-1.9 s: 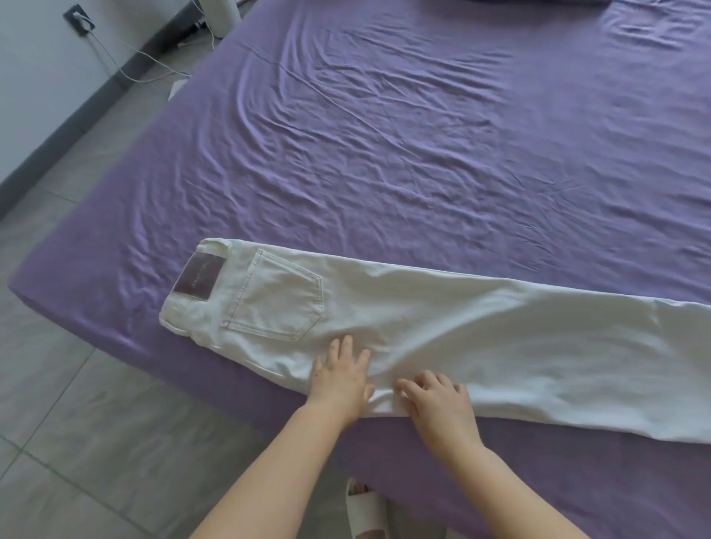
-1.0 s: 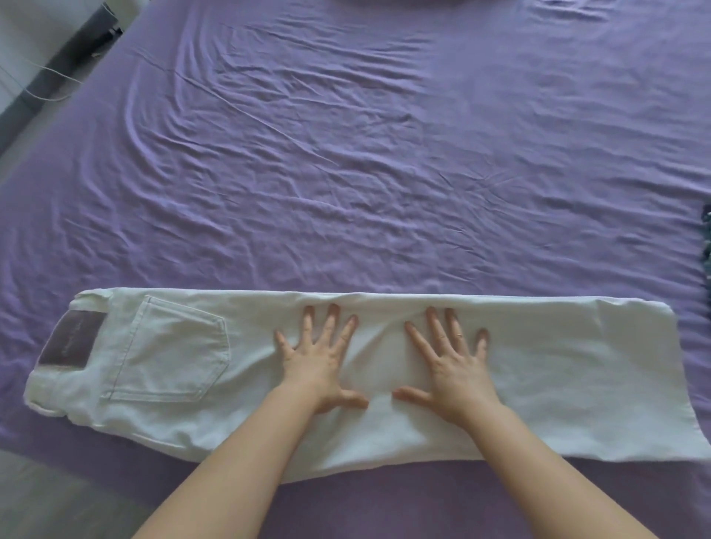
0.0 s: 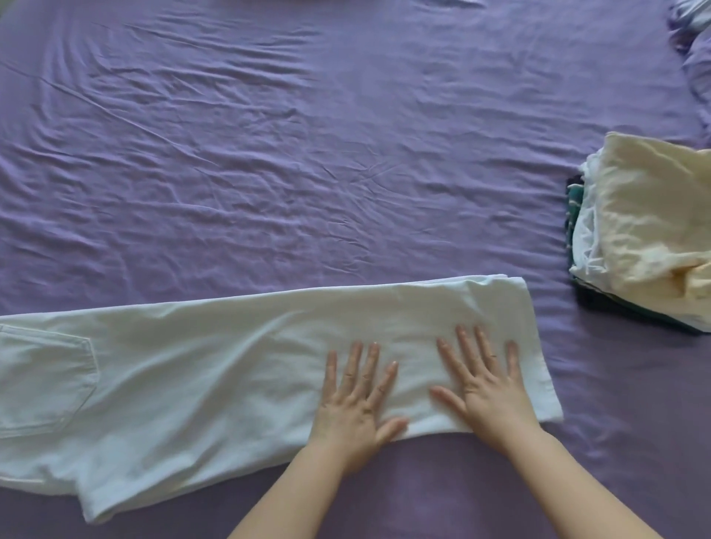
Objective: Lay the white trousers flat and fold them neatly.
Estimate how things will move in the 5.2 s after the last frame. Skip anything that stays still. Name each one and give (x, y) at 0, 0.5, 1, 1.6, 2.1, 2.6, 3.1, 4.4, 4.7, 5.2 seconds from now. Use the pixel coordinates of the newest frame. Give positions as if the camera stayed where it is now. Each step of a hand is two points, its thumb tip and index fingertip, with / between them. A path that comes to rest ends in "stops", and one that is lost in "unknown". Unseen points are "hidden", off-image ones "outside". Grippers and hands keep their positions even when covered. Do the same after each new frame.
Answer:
white trousers: (244, 383) (248, 381) (184, 392) (136, 388) (130, 388) (135, 393) (135, 393) (93, 386) outside (81, 417)
left hand: (404, 420)/(388, 370) (404, 409)/(394, 353) (315, 327)/(353, 348) (204, 329)/(201, 338) (194, 369)/(163, 348) (187, 397)/(174, 338) (229, 408)/(213, 333) outside outside outside/(7, 297)
right hand: (432, 377)/(440, 337) (513, 353)/(537, 301) (363, 374)/(335, 313) (267, 412)/(271, 363) (250, 405)/(256, 356) (235, 412)/(243, 354) (224, 392)/(234, 327) outside outside (77, 372)/(35, 324)

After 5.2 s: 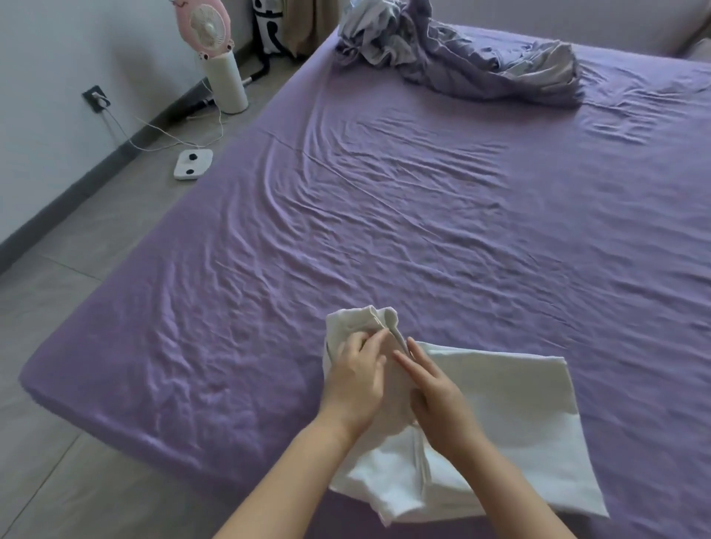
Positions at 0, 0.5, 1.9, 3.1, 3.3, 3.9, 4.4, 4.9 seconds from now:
white trousers: (450, 428) (502, 427) (503, 427) (547, 413) (546, 415) outside outside outside
left hand: (382, 353)/(388, 322) (531, 351)/(525, 328) (510, 432)/(500, 390) (504, 374)/(462, 331) (506, 393)/(469, 362) outside outside outside
right hand: (422, 390)/(396, 346) (590, 454)/(583, 397) (562, 417)/(561, 374) (603, 413)/(599, 423) (610, 410)/(604, 418) outside outside outside

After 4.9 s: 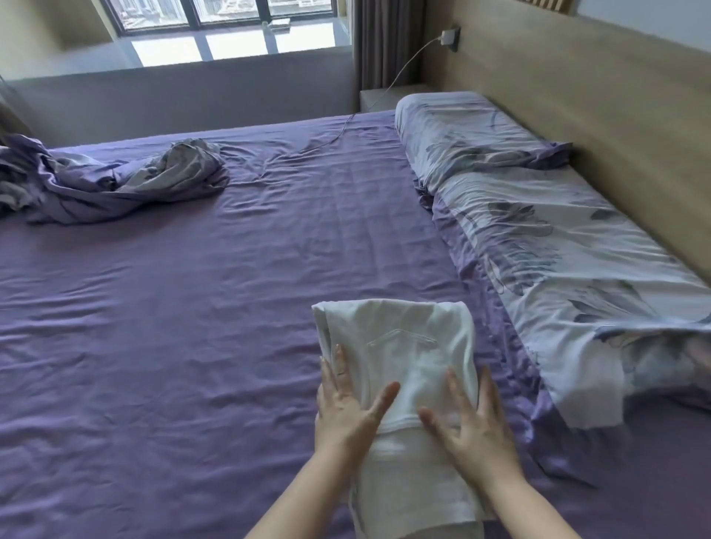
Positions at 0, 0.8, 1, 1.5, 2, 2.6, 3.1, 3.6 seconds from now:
white trousers: (405, 411) (409, 408) (408, 410) (420, 451) outside outside outside outside
stack of folded clothes: hidden (464, 518) (462, 521) outside outside outside outside outside
left hand: (399, 387)/(337, 342) (400, 400)/(341, 346) (400, 406)/(342, 349) (409, 447)/(352, 368) outside/(483, 388) outside outside outside
right hand: (425, 408)/(459, 358) (429, 400)/(454, 358) (428, 404)/(454, 358) (449, 450)/(477, 389) outside outside outside outside

